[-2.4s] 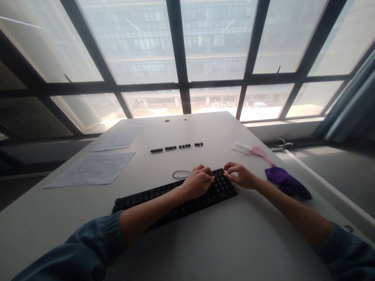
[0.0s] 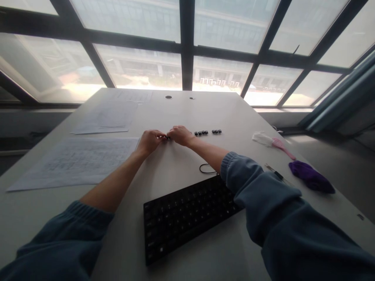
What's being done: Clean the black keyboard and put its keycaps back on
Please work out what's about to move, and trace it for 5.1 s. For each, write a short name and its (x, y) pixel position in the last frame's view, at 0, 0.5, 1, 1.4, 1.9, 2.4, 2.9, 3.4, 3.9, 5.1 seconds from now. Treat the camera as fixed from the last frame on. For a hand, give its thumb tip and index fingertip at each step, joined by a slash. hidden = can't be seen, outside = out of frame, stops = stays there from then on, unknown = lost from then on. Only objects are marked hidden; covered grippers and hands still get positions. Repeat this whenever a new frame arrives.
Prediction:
black keycaps: (165, 138) (156, 159) (163, 202) (163, 203) (163, 202) (163, 202) (165, 201) (160, 201) stops
black keycaps: (170, 137) (171, 155) (172, 200) (173, 199) (171, 199) (172, 198) (172, 198) (171, 198) (171, 198) (177, 196)
left hand: (165, 138)/(168, 138) (158, 160)/(157, 158) (166, 204)/(166, 204) (168, 204)/(169, 206) (166, 203)/(168, 206) (166, 202)/(168, 205) (167, 201)/(169, 206) (166, 201)/(167, 206) (167, 201)/(168, 205) (169, 203)/(170, 204)
right hand: (171, 136)/(171, 139) (172, 156)/(169, 157) (176, 199)/(176, 202) (179, 198)/(179, 204) (176, 199)/(177, 203) (180, 195)/(179, 204) (180, 195)/(179, 205) (179, 195)/(181, 206) (178, 195)/(181, 205) (180, 194)/(179, 202)

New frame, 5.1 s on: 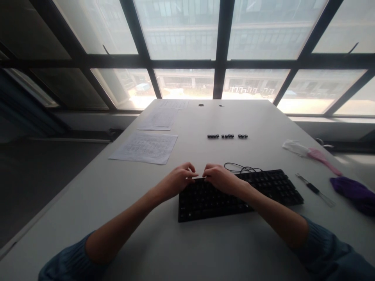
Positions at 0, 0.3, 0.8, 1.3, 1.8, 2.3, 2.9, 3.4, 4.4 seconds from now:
black keycaps: (210, 137) (210, 137) (210, 137) (210, 137) (210, 137) (210, 137) (210, 137) (212, 136) (220, 176)
black keycaps: (216, 137) (216, 137) (216, 137) (216, 137) (216, 137) (216, 137) (216, 137) (215, 136) (225, 176)
left hand: (198, 181)/(198, 183) (195, 176)/(196, 175) (194, 180)/(197, 179) (194, 179)/(196, 181) (194, 181)/(195, 183) (192, 184)/(194, 189) (207, 137)/(210, 134) (210, 136)/(214, 136) (218, 176)/(221, 176)
right hand: (207, 178)/(205, 184) (209, 177)/(205, 178) (209, 179)/(202, 179) (208, 178)/(202, 179) (208, 179)/(203, 181) (207, 183)/(208, 187) (220, 136)/(217, 136) (216, 136)/(213, 138) (226, 177)/(224, 178)

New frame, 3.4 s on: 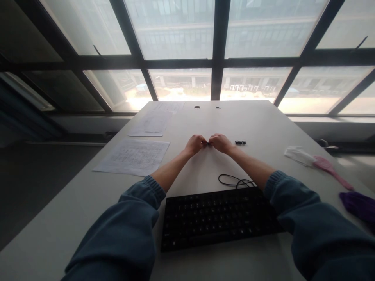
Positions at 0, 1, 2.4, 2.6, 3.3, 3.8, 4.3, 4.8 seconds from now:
black keycaps: (206, 144) (211, 199) (211, 201) (205, 200) stops
black keycaps: (210, 144) (217, 198) (217, 201) (222, 197) stops
left hand: (205, 143)/(209, 143) (210, 195)/(214, 195) (211, 199)/(214, 202) (207, 198)/(210, 194) (206, 200)/(210, 198) (206, 198)/(210, 201) (207, 203)/(209, 206) (208, 202)/(208, 206)
right hand: (211, 143)/(209, 146) (220, 195)/(217, 196) (222, 197)/(217, 203) (223, 192)/(217, 193) (224, 195)/(221, 199) (223, 195)/(222, 201) (223, 195)/(222, 199) (223, 196)/(224, 201)

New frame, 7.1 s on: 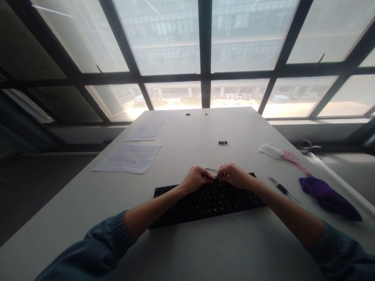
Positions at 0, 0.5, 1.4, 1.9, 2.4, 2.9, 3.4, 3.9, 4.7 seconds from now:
left hand: (213, 182)/(214, 180) (213, 183)/(215, 181) (214, 181)/(216, 184) (212, 182)/(215, 188) (209, 181)/(214, 180) (211, 182)/(214, 184) (209, 187)/(212, 187) (215, 148)/(216, 144) (221, 146)/(222, 145)
right hand: (220, 178)/(217, 181) (218, 180)/(218, 185) (218, 179)/(220, 187) (220, 178)/(218, 186) (221, 178)/(217, 179) (222, 180)/(220, 182) (222, 181)/(222, 185) (229, 146)/(226, 146) (227, 142)/(226, 144)

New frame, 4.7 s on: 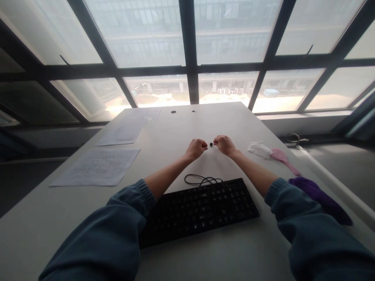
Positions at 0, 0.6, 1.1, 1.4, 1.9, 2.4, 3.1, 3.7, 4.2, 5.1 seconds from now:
purple cloth: (320, 197) (320, 197) (320, 197) (320, 197) (320, 197) (320, 197) (320, 197) (320, 197) (320, 197) (305, 192)
black keycap: (206, 146) (213, 183) (214, 186) (215, 190) hidden hidden hidden hidden hidden hidden
black keycap: (211, 144) (211, 144) (211, 144) (211, 144) (211, 146) (213, 164) (217, 185) (215, 184) (215, 186) hidden
black keycap: (215, 143) (220, 182) (218, 186) (219, 188) hidden hidden hidden hidden hidden hidden
left hand: (207, 148)/(209, 147) (214, 186)/(215, 187) (215, 187)/(217, 189) (216, 190)/(216, 195) (196, 175)/(201, 174) (142, 189)/(151, 188) (120, 207)/(131, 200) (124, 204)/(134, 200) (125, 206)/(136, 199) (127, 219)/(135, 203)
right hand: (214, 143)/(213, 145) (223, 183)/(219, 185) (222, 185)/(219, 190) (223, 190)/(220, 193) (211, 145)/(215, 142) (213, 164)/(210, 165) (219, 186)/(214, 186) (217, 184)/(213, 186) (216, 186)/(217, 192) (311, 194)/(306, 186)

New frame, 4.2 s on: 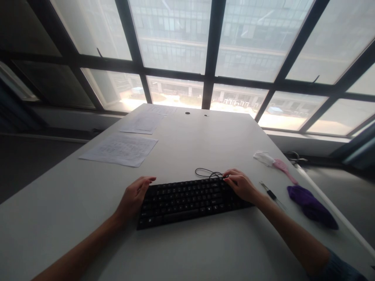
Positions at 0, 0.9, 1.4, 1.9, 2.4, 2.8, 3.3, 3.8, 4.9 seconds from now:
black keyboard: (200, 201) (200, 201) (200, 201) (200, 201) (196, 196) (191, 163) (176, 170) (161, 191) (195, 176)
purple cloth: (312, 205) (301, 197) (203, 237) (291, 228) (257, 218) (240, 184) (229, 176) (225, 163) (265, 231)
left hand: (150, 181)/(155, 180) (158, 188)/(162, 179) (202, 225)/(197, 228) (147, 197)/(151, 185) (145, 198)/(144, 187) (143, 156)/(149, 154) (133, 183)/(130, 173) (105, 218)/(95, 204) (166, 196)/(156, 173)
right hand: (226, 179)/(225, 185) (306, 198)/(302, 192) (203, 236)/(199, 221) (300, 224)/(294, 215) (258, 210)/(251, 196) (242, 176)/(239, 167) (232, 170)/(227, 161) (226, 158)/(224, 152) (275, 258)/(265, 231)

